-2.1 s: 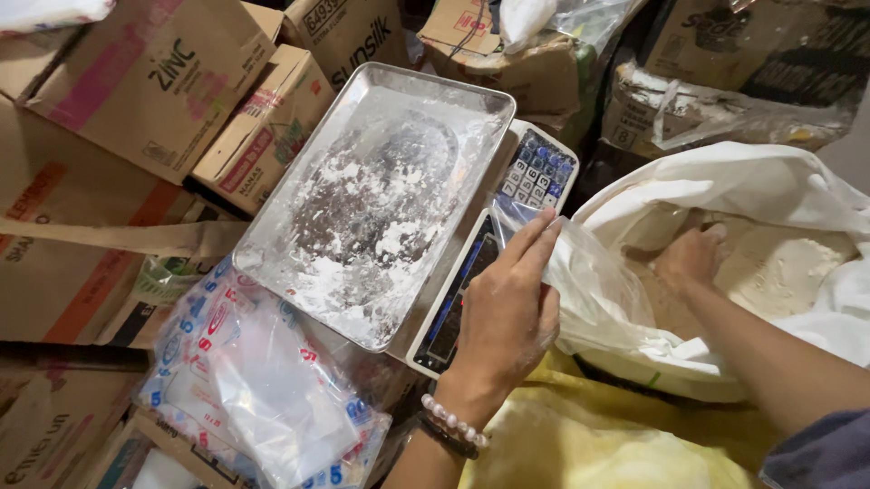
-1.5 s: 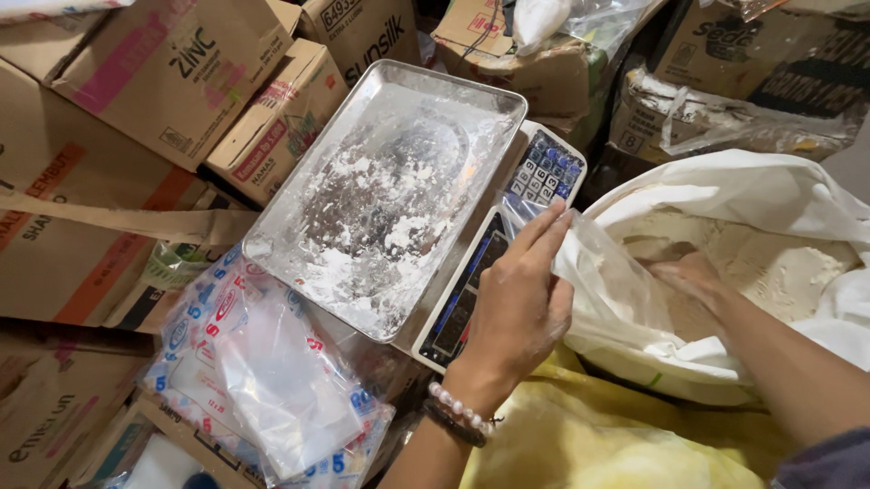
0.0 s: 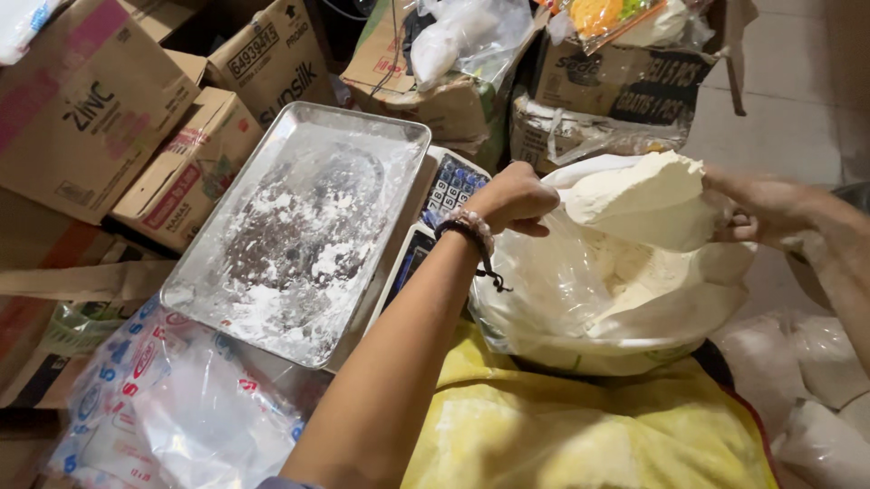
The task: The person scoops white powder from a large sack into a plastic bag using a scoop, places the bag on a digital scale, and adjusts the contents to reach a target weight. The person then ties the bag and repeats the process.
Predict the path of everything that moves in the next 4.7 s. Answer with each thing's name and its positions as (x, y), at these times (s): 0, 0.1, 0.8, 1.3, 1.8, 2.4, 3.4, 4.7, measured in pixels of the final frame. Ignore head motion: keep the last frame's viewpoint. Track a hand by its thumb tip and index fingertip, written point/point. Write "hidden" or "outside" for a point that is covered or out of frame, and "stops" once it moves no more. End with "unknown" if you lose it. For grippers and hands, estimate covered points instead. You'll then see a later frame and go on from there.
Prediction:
clear plastic bag of powder: (541, 278) (545, 277) (565, 263) (581, 247) (579, 249) (538, 255) (543, 257) (508, 271)
translucent plastic scoop: (646, 204) (647, 200) (638, 180) (660, 137) (606, 162) (571, 199) (598, 230) hidden
left hand: (548, 196)/(545, 211) (552, 197)/(550, 212) (597, 188)/(580, 200) (651, 158)/(648, 133) (596, 216)/(568, 154) (514, 273)/(490, 207) (509, 274)/(485, 212) (453, 254)/(435, 178)
right hand: (702, 176)/(699, 192) (696, 173)/(694, 188) (615, 189)/(655, 187) (640, 159)/(691, 154) (584, 206)/(642, 125) (539, 256)/(590, 166) (594, 229)/(623, 207) (570, 190)/(574, 208)

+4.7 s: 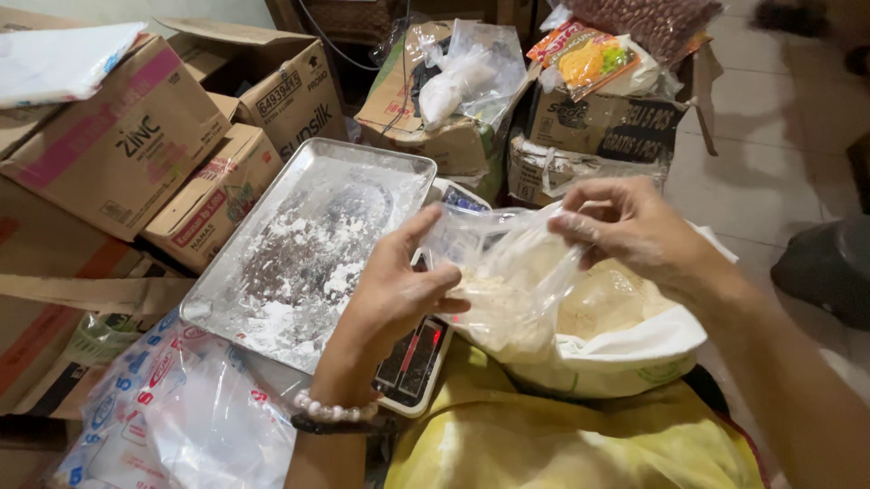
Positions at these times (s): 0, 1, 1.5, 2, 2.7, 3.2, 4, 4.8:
clear plastic bag of powder: (506, 288) (506, 289) (515, 272) (523, 265) (525, 260) (531, 265) (534, 280) (517, 300)
translucent plastic scoop: hidden hidden hidden hidden hidden hidden (587, 267) (612, 182)
left hand: (458, 272)/(441, 207) (451, 275)/(440, 214) (465, 267)/(453, 204) (476, 265)/(465, 207) (479, 267)/(471, 209) (488, 266)/(479, 203) (498, 263)/(483, 197) (513, 241)/(490, 189)
right hand: (559, 218)/(562, 233) (592, 251)/(601, 245) (588, 295)/(601, 282) (604, 267)/(619, 249) (526, 284)/(532, 276) (527, 283)/(531, 280) (630, 248)/(620, 260) (682, 135)/(661, 159)

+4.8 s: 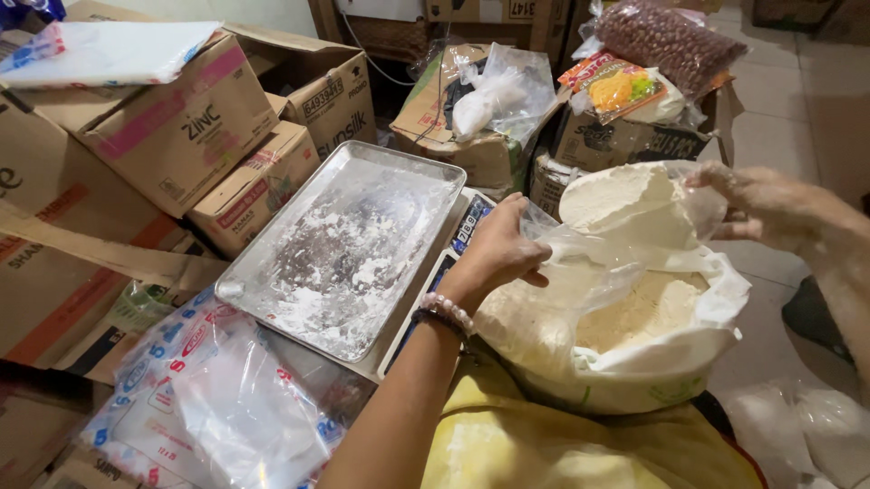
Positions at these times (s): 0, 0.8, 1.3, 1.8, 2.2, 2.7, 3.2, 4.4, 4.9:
clear plastic bag of powder: (544, 306) (532, 305) (535, 304) (539, 303) (542, 293) (549, 288) (545, 279) stops
translucent plastic scoop: (639, 206) (604, 209) (569, 202) (575, 201) (674, 166) (618, 262) hidden hidden hidden
left hand: (545, 250)/(525, 202) (559, 238)/(541, 220) (557, 240)/(545, 218) (546, 255)/(543, 223) (535, 258)/(513, 214) (536, 265)/(516, 216) (524, 274)/(513, 221) stops
right hand: (708, 167)/(687, 189) (593, 203)/(633, 181) (560, 247)/(609, 167) (568, 243)/(612, 156) (679, 180)/(771, 132) (606, 292)/(616, 236) (577, 311)/(582, 279) (579, 311)/(583, 300) (606, 306)/(606, 303)

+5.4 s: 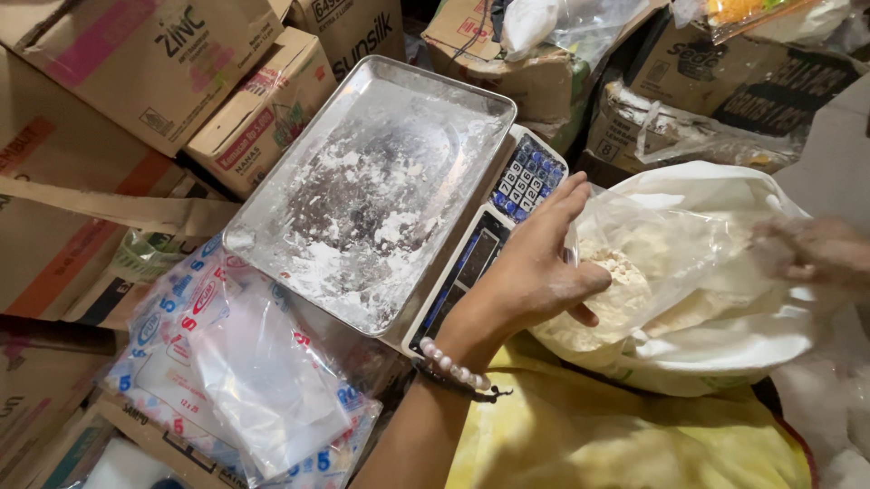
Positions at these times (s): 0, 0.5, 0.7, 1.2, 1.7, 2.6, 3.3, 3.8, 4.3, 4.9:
clear plastic bag of powder: (632, 278) (610, 288) (609, 290) (600, 303) (613, 309) (617, 293) (627, 288) (626, 284) (618, 286) (606, 287)
translucent plastic scoop: (707, 251) (790, 149) (750, 166) (686, 192) (704, 199) (793, 145) (730, 263) hidden hidden hidden
left hand: (604, 276)/(588, 187) (607, 274)/(587, 187) (615, 273)/(591, 183) (619, 276)/(622, 223) (610, 278)/(602, 192) (593, 283)/(580, 193) (596, 283)/(584, 194) (598, 283)/(585, 194) (601, 284)/(589, 195) (583, 224)/(548, 252)
right hand: (758, 235)/(750, 247) (803, 148)/(807, 149) (778, 127)/(796, 120) (696, 191)/(759, 89) (688, 231)/(746, 78) (732, 146)/(869, 22) (681, 290)/(745, 251) (705, 211)/(666, 241) (680, 223)/(665, 251) (701, 230)/(683, 235)

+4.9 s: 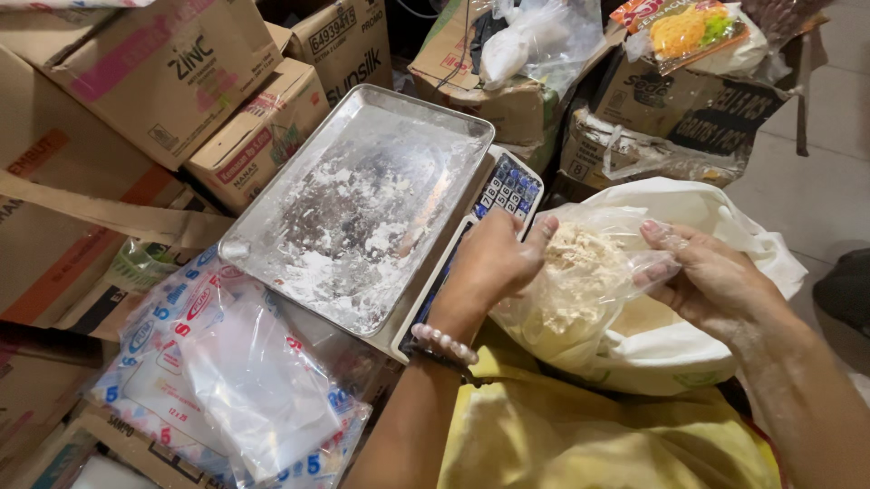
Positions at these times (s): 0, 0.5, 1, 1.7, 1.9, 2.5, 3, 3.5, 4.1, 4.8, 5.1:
clear plastic bag of powder: (578, 285) (573, 283) (567, 284) (611, 227) (618, 220) (598, 190) (526, 146) (397, 103) (320, 108) (311, 140) (316, 152)
left hand: (554, 225)/(525, 254) (538, 221)/(534, 260) (536, 219)/(529, 267) (537, 161)/(560, 198) (534, 156)/(561, 196) (497, 103)/(533, 149) (391, 28)/(448, 74) outside/(257, 42) (158, 51)/(219, 80) (191, 119)/(242, 130) (193, 126)/(242, 153)
right hand: (656, 234)/(642, 240) (642, 224)/(632, 228) (639, 224)/(629, 217) (682, 142)/(689, 151) (696, 154)/(692, 162) (673, 85)/(676, 92) outside/(619, 3) outside outside (261, 19)/(267, 30) (282, 41)/(290, 76)

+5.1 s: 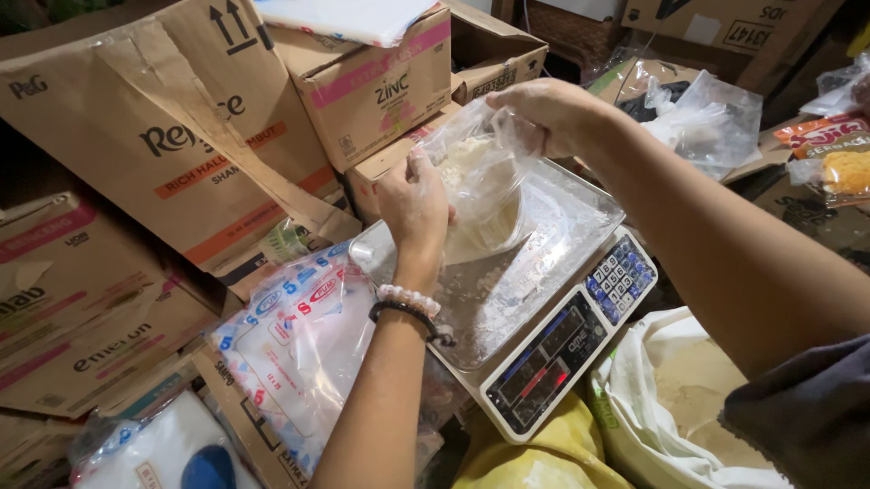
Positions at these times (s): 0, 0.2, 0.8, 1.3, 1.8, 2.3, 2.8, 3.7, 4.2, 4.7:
translucent plastic scoop: (737, 423) (737, 423) (737, 423) (737, 423) (737, 423) (737, 423) (714, 403) (681, 375) (677, 384) (701, 383)
left hand: (416, 147)/(440, 177) (418, 146)/(436, 180) (391, 161)/(384, 193) (396, 198)/(385, 203) (454, 244)/(421, 221) (700, 403)/(701, 383) (691, 459)/(695, 440) (674, 455)/(677, 444) (681, 458)/(689, 422) (696, 422)/(686, 396)
right hand: (492, 95)/(484, 123) (493, 97)/(494, 123) (494, 58)/(515, 83) (559, 54)/(559, 83) (752, 218)/(757, 238) (756, 431)/(747, 394) (725, 427)/(729, 427) (653, 391)/(699, 376) (652, 386)/(672, 395) (698, 380)/(689, 403)

